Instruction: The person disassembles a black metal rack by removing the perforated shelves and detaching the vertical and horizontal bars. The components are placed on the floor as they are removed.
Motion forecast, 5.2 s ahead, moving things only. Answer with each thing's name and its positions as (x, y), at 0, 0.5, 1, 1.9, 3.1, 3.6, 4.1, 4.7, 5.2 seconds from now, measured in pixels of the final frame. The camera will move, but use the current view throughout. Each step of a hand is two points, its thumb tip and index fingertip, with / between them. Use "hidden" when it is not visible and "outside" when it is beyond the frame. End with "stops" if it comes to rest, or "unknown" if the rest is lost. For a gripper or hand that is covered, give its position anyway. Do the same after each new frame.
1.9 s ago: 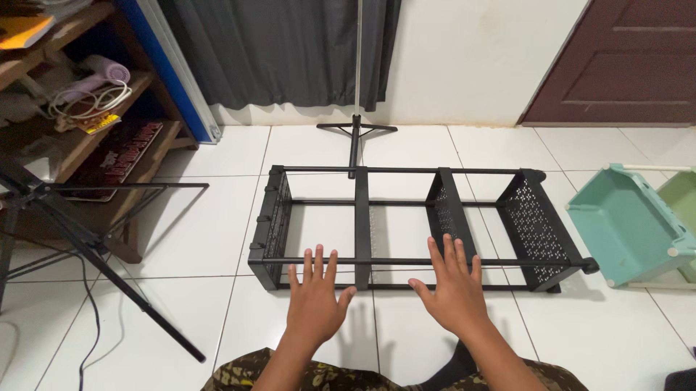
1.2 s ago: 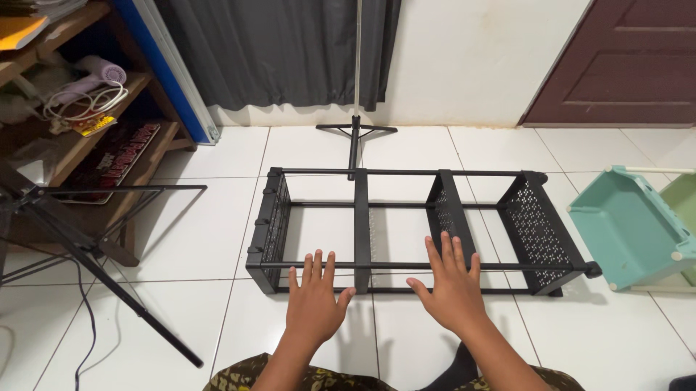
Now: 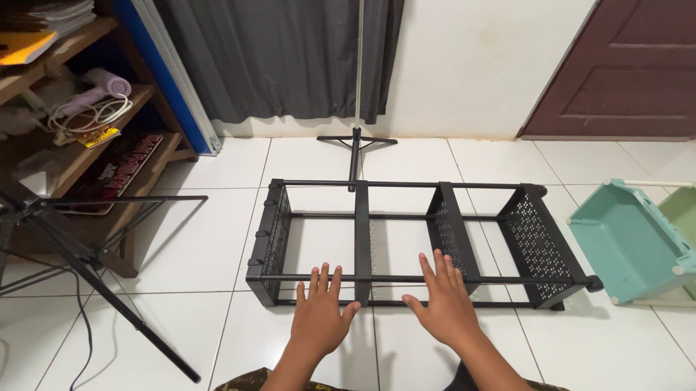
black metal shelf rack: (419, 245) (419, 245) (419, 245) (419, 245) (457, 244) (471, 244) (465, 243) (464, 238) (469, 237)
black perforated shelf tray: (271, 243) (271, 243) (271, 243) (271, 243) (311, 242) (322, 239) (316, 236) (325, 242) (328, 239)
short black rod: (323, 215) (323, 215) (323, 215) (323, 215) (357, 213) (366, 212) (358, 214) (360, 217) (362, 218)
left hand: (356, 304)/(336, 269) (359, 296)/(337, 262) (359, 291)/(340, 260) (357, 299)/(339, 272) (420, 310)/(398, 273) (389, 295)/(378, 270) (349, 280)/(343, 259) (337, 276)/(322, 268) (341, 277)/(323, 262)
right hand: (404, 297)/(422, 253) (402, 301)/(420, 262) (398, 300)/(413, 261) (408, 308)/(411, 272) (459, 283)/(469, 277) (471, 286)/(480, 278) (382, 284)/(395, 255) (393, 283)/(406, 289) (384, 284)/(394, 260)

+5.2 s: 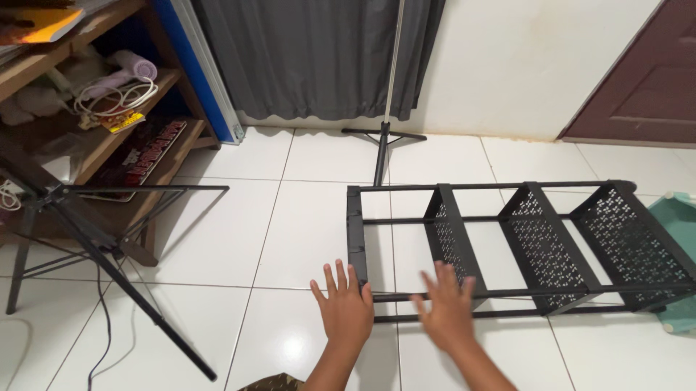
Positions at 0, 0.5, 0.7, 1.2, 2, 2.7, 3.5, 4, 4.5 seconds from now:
black metal shelf rack: (511, 250) (508, 252) (508, 252) (507, 253) (507, 250) (493, 233) stops
black perforated shelf tray: (356, 241) (354, 247) (353, 247) (354, 255) (356, 242) (374, 269) (378, 274) (384, 273) (377, 272)
small black hook: (356, 248) (356, 248) (356, 248) (356, 248) (355, 269) (355, 282) (301, 296) stops
small black hook: (353, 214) (353, 214) (353, 214) (353, 214) (353, 214) (353, 214) (367, 225) (373, 230) (349, 251)
left hand: (367, 283)/(348, 264) (364, 285)/(354, 269) (356, 288)/(354, 271) (335, 300)/(324, 268) (368, 261)/(353, 249) (362, 283)/(358, 275) (379, 241)/(358, 226) (377, 233)/(369, 227) (353, 251)/(342, 237)
right hand: (412, 294)/(423, 268) (374, 305)/(375, 295) (372, 305)/(377, 297) (374, 306)/(380, 297) (384, 314)/(386, 304) (408, 300)/(421, 293) (388, 308)/(402, 279) (392, 312)/(404, 284) (392, 312)/(404, 283)

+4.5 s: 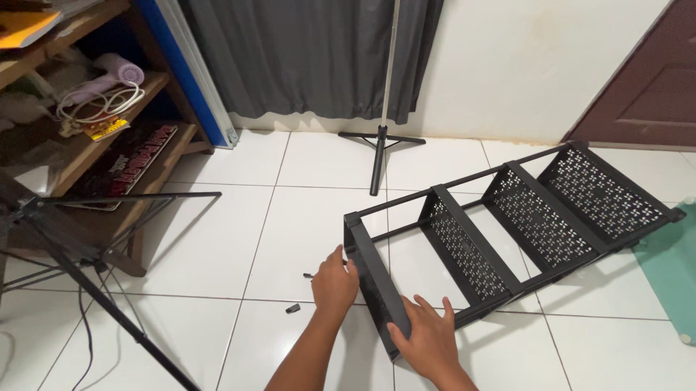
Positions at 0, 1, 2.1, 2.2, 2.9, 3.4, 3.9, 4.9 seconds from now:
black metal shelf rack: (498, 241) (501, 243) (499, 226) (494, 224) (490, 224) (490, 226) (488, 232) (510, 253)
black perforated shelf tray: (375, 285) (386, 294) (417, 310) (416, 310) (402, 303) (394, 296) (382, 292) (371, 277)
small black hook: (346, 263) (345, 337) stops
left hand: (350, 262)/(339, 247) (351, 249)/(366, 224) (366, 269)/(380, 248) (365, 269)/(377, 253) (342, 287)/(344, 270) (351, 291)/(340, 273) (411, 308)/(379, 280) (407, 361)/(398, 309)
right hand: (391, 327)/(403, 296) (408, 345)/(412, 307) (460, 348)/(447, 314) (458, 345)/(448, 314) (448, 340)/(446, 316) (436, 334)/(437, 313) (444, 332)/(424, 297) (415, 351)/(421, 341)

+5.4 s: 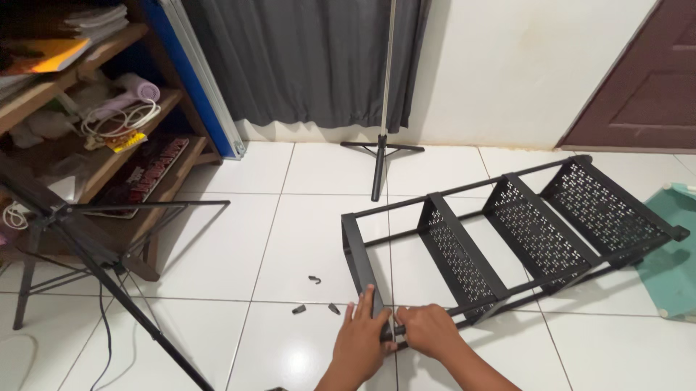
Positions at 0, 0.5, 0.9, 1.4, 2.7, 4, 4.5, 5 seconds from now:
black metal shelf rack: (498, 248) (494, 245) (496, 245) (499, 251) (497, 252) (476, 221) (475, 217) (491, 212)
black perforated shelf tray: (363, 274) (360, 271) (361, 273) (363, 273) (368, 300) (398, 301) (386, 291) (366, 258)
short black rod: (390, 238) (389, 234) (389, 237) (391, 242) (387, 244) (385, 238) (381, 215) (392, 178)
left hand: (397, 351)/(390, 311) (388, 345)/(386, 310) (395, 343)/(390, 307) (397, 348)/(391, 307) (372, 274)/(353, 246) (379, 258)/(352, 238) (366, 228)/(349, 217) (390, 236)/(380, 211)
right hand: (402, 325)/(404, 319) (400, 329)/(407, 328) (398, 330)/(407, 333) (409, 337)/(403, 327) (413, 318)/(410, 315) (424, 299)/(425, 303) (396, 309)/(406, 296) (385, 310)/(391, 291)

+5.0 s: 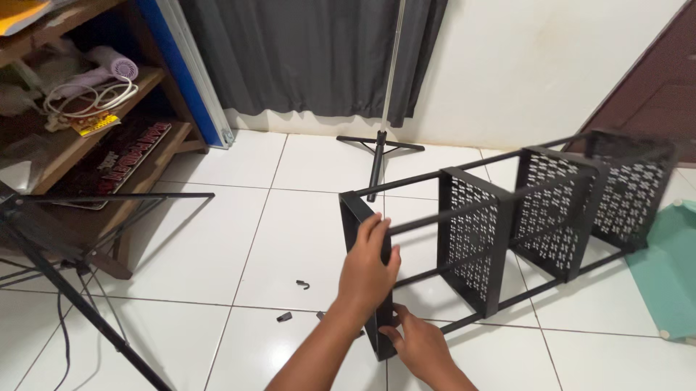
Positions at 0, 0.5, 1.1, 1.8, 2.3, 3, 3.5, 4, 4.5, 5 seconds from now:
black metal shelf rack: (511, 228) (538, 262) (541, 265) (537, 264) (540, 264) (536, 265) (539, 262) (543, 289) stops
black perforated shelf tray: (367, 272) (372, 252) (374, 249) (371, 247) (368, 247) (366, 264) (368, 277) (380, 323) stops
short black rod: (399, 182) (435, 202) (439, 203) (431, 203) (434, 202) (429, 205) (430, 205) (459, 244) stops
left hand: (397, 249)/(386, 221) (396, 288)/(392, 260) (395, 288)/(393, 259) (387, 288)/(389, 259) (381, 285)/(381, 255) (376, 260)/(371, 236) (381, 233)/(363, 200) (396, 268)/(380, 245) (396, 266)/(394, 247) (392, 262)/(383, 252)
right hand: (385, 328)/(392, 306) (408, 283)/(405, 261) (399, 280)/(406, 281) (393, 278)/(403, 279) (397, 277)/(402, 280) (395, 296)/(404, 291) (400, 279)/(392, 259) (401, 259)/(403, 253) (396, 253)/(398, 245) (387, 249)/(398, 249)

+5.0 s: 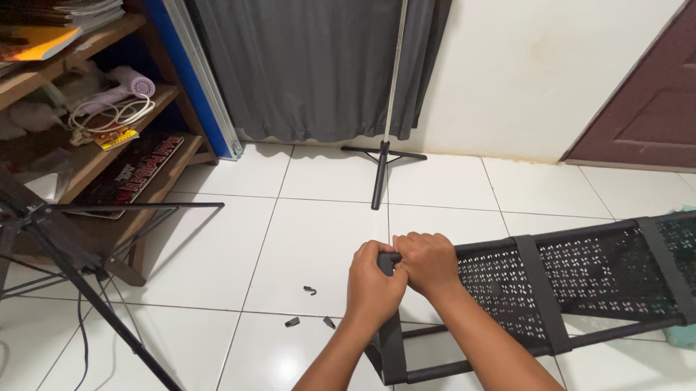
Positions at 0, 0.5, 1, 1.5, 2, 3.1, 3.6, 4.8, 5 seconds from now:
black metal shelf rack: (544, 291) (548, 292) (553, 290) (552, 297) (554, 299) (564, 298) (533, 266) (535, 275) (535, 275)
black perforated shelf tray: (387, 329) (389, 336) (378, 336) (377, 341) (375, 343) (372, 329) (356, 276) (349, 273) (340, 275)
short black rod: (459, 249) (461, 250) (456, 249) (451, 255) (448, 251) (438, 325) stops
left hand: (400, 266)/(390, 256) (397, 275)/(389, 258) (388, 273)/(379, 259) (383, 280)/(376, 265) (382, 287)/(372, 263) (376, 287)/(372, 266) (364, 317)/(364, 306) (363, 295)/(338, 265) (346, 293)/(324, 268)
right hand: (395, 254)/(405, 254) (405, 264)/(410, 264) (390, 271)/(390, 259) (383, 273)/(391, 262) (389, 270)/(387, 260) (493, 253)/(500, 225) (500, 295)/(505, 262) (496, 325)/(507, 287) (495, 320)/(507, 286)

